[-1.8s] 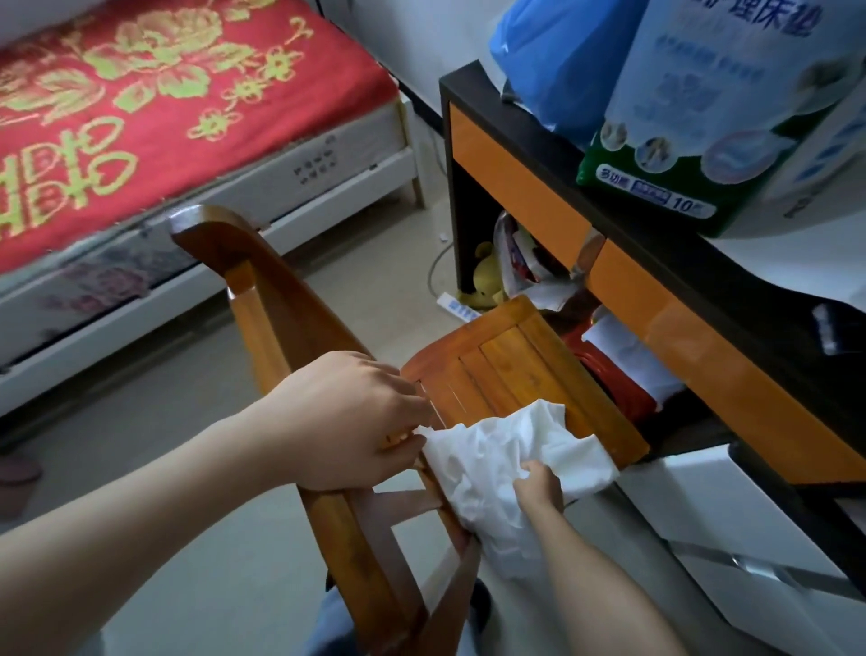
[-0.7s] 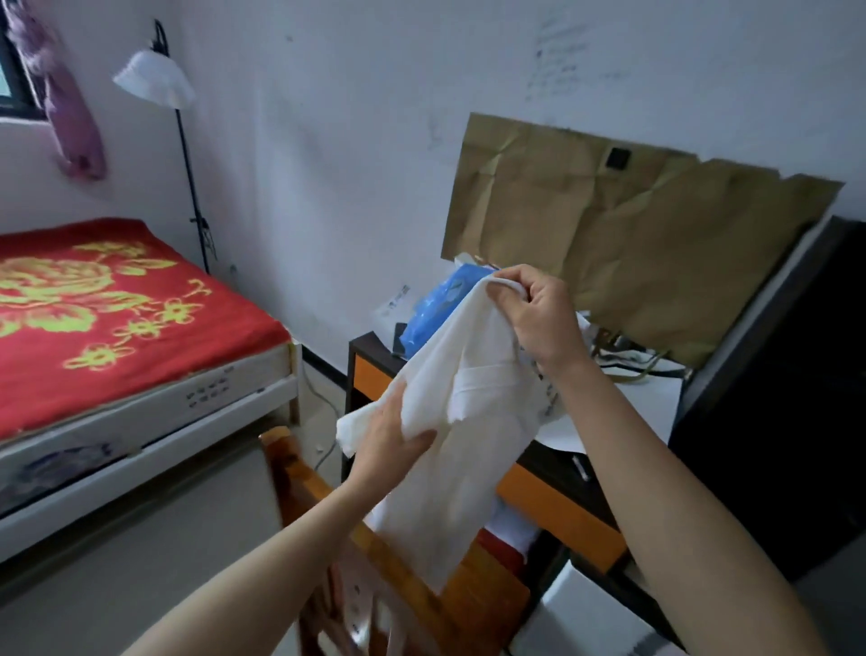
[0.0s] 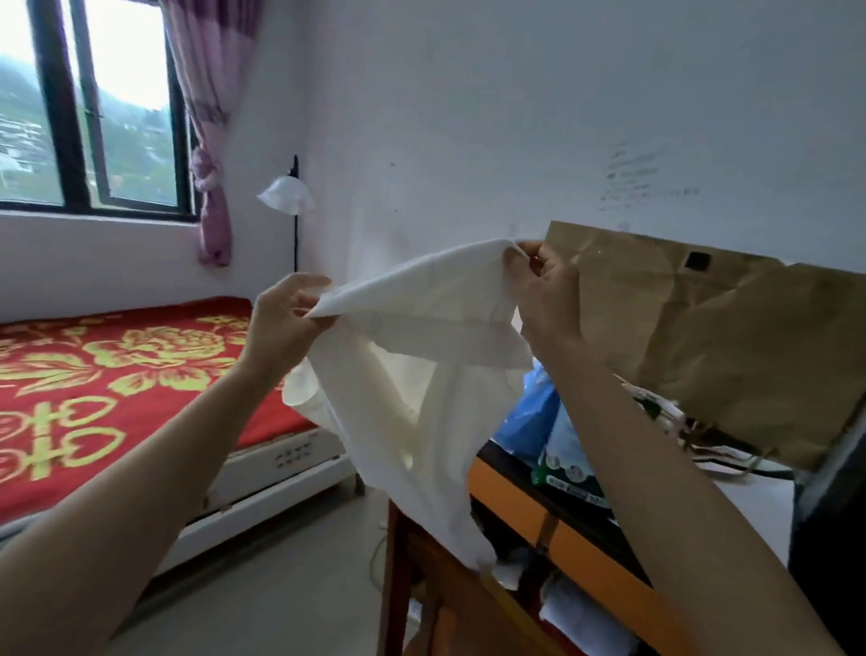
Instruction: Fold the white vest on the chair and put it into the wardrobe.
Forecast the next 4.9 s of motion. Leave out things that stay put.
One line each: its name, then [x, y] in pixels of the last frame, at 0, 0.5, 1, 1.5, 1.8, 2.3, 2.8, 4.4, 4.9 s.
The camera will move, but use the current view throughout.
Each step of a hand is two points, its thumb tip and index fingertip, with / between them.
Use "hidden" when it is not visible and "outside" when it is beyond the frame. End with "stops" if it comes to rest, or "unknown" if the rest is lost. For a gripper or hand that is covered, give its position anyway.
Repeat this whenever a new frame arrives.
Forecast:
white sleeveless vest: [413, 379] [173, 443] [154, 395] [83, 332] outside outside [21, 300] outside outside
left hand: [339, 315]/[333, 282] [115, 332]/[114, 284] [68, 313]/[65, 292] [60, 255]/[64, 237] outside outside outside outside outside
right hand: [508, 251]/[505, 254] [306, 276]/[299, 282] [230, 282]/[225, 285] [86, 300]/[87, 282] [25, 266]/[24, 273] outside [75, 228]/[77, 237] outside outside

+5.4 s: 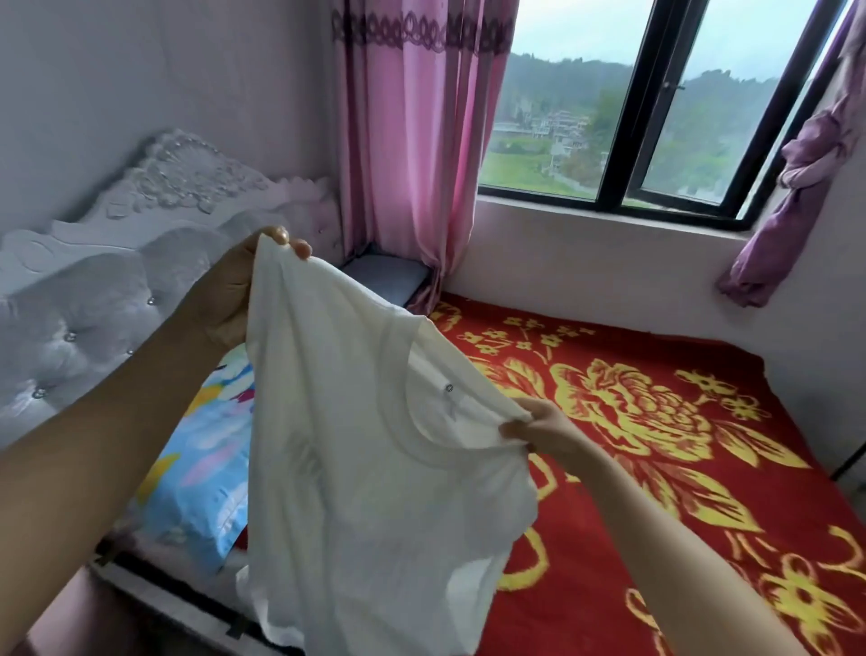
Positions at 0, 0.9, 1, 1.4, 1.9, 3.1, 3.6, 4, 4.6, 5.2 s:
white sleeveless vest: [376, 480] [501, 539] [500, 531] [487, 439] [465, 498] [465, 502] [460, 507] [460, 511] [464, 509] [461, 516]
left hand: [280, 247]/[295, 242] [413, 427]/[418, 407] [416, 430]/[422, 418] [440, 322]/[440, 324] [422, 458]/[398, 445] [361, 582]/[357, 572] [325, 561]/[327, 558] [321, 561]/[323, 553] [330, 584]/[333, 576] [333, 595]/[322, 563]
right hand: [498, 431]/[500, 427] [589, 425]/[587, 418] [589, 419]/[587, 415] [562, 352]/[565, 358] [532, 488]/[551, 493] outside outside outside outside outside

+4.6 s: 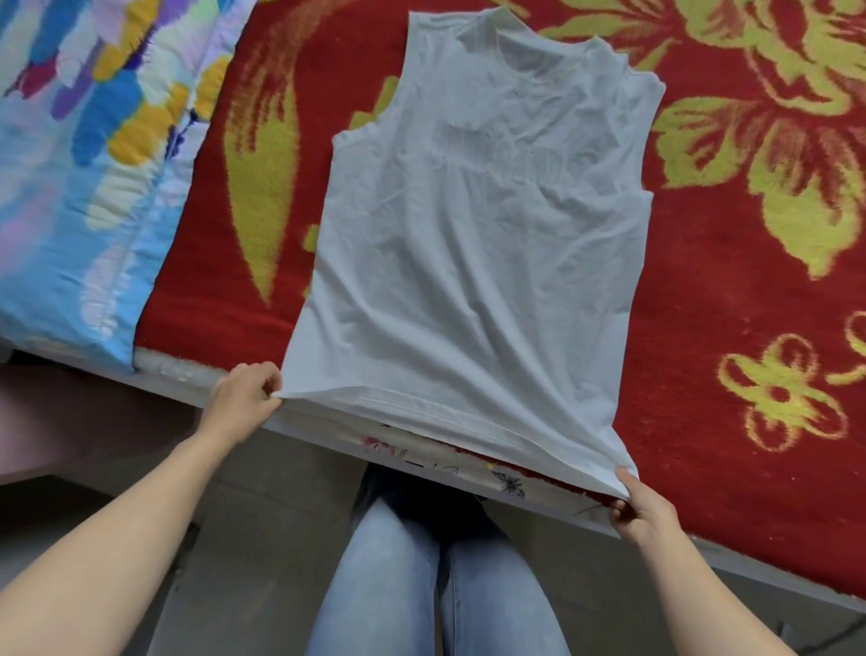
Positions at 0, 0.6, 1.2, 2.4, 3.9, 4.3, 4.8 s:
white sleeveless vest: [476, 257] [472, 263] [470, 278] [488, 229] [476, 253] [474, 265] [473, 248]
left hand: [275, 398]/[273, 394] [290, 399]/[270, 355] [262, 374]/[262, 396] [370, 96]/[361, 77] [375, 162]/[363, 172] [395, 131]/[402, 136] [370, 132]/[357, 121]
right hand: [611, 468]/[620, 480] [604, 476]/[606, 476] [614, 510]/[612, 491] [627, 142]/[643, 125] [600, 225]/[607, 206] [625, 186]/[628, 190] [641, 184]/[645, 185]

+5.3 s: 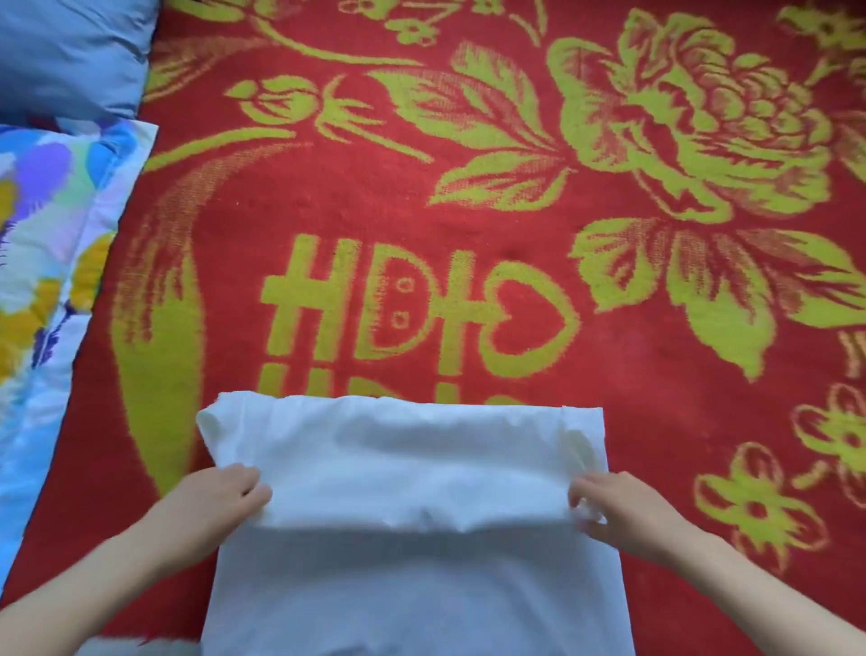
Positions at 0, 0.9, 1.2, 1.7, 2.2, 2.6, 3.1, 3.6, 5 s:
white sleeveless vest: [413, 527] [415, 533] [418, 522] [421, 521] [420, 521] [418, 533] [420, 615] [424, 606] [431, 494]
left hand: [230, 510]/[247, 508] [235, 402]/[239, 408] [175, 392]/[179, 406] [265, 399]/[252, 349] [226, 382]/[226, 344] [280, 416]/[289, 402] [201, 647]/[220, 641] [265, 532]/[250, 483] [261, 561]/[253, 498]
right hand: [572, 520]/[565, 496] [567, 402]/[580, 401] [644, 435]/[643, 438] [557, 417]/[566, 374] [604, 384]/[613, 365] [566, 420]/[561, 417] outside [581, 574]/[608, 526] [605, 517]/[607, 516]

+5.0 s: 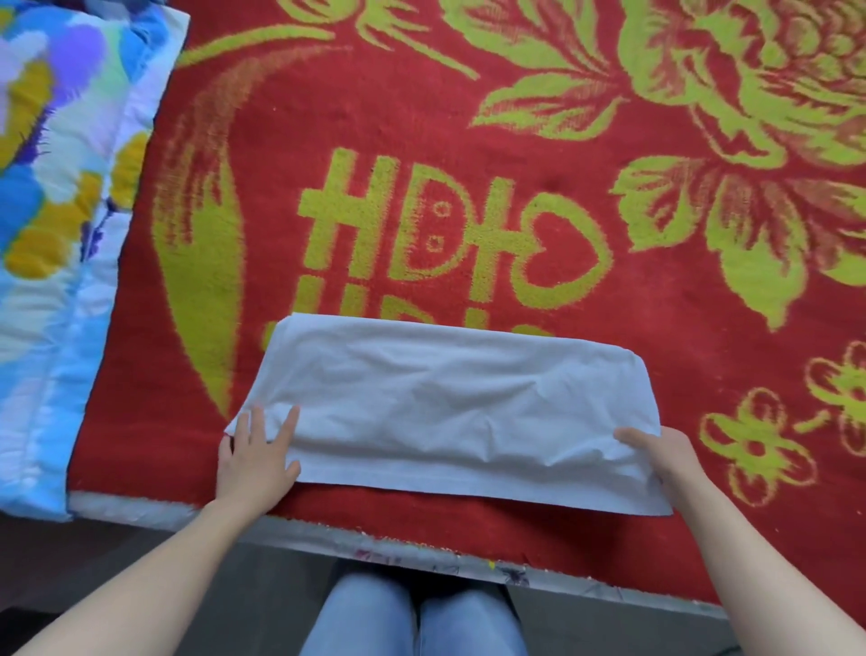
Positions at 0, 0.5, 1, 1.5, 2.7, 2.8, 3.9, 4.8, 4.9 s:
white sleeveless vest: [453, 410] [369, 382] [352, 386] [349, 375] outside outside outside outside outside
left hand: [296, 453]/[289, 399] [236, 434]/[232, 399] [310, 469]/[292, 406] [316, 524]/[319, 441] outside outside outside outside outside
right hand: [616, 438]/[617, 439] [300, 382]/[312, 343] [382, 507]/[375, 437] [404, 430]/[388, 420] outside outside outside outside outside

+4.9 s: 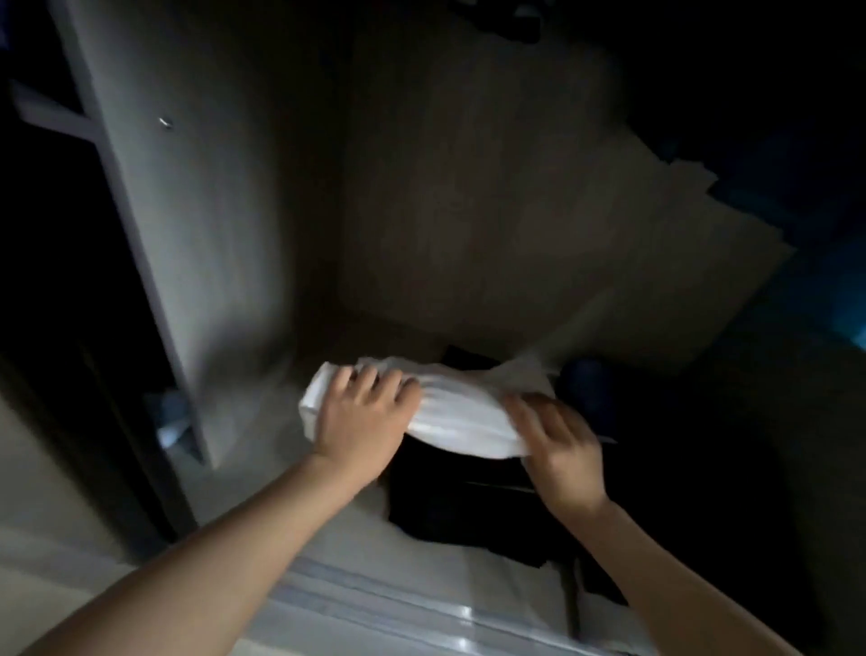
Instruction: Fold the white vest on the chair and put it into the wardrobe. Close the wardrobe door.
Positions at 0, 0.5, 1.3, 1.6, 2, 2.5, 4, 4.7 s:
white sleeveless vest: [440, 406] [496, 384] [496, 384] [496, 384] hidden hidden hidden hidden
left hand: [395, 400]/[401, 393] [457, 463]/[460, 417] [355, 531]/[371, 472] unknown
right hand: [536, 430]/[509, 391] [513, 460]/[506, 412] [493, 516]/[476, 441] [432, 407]/[353, 338] unknown

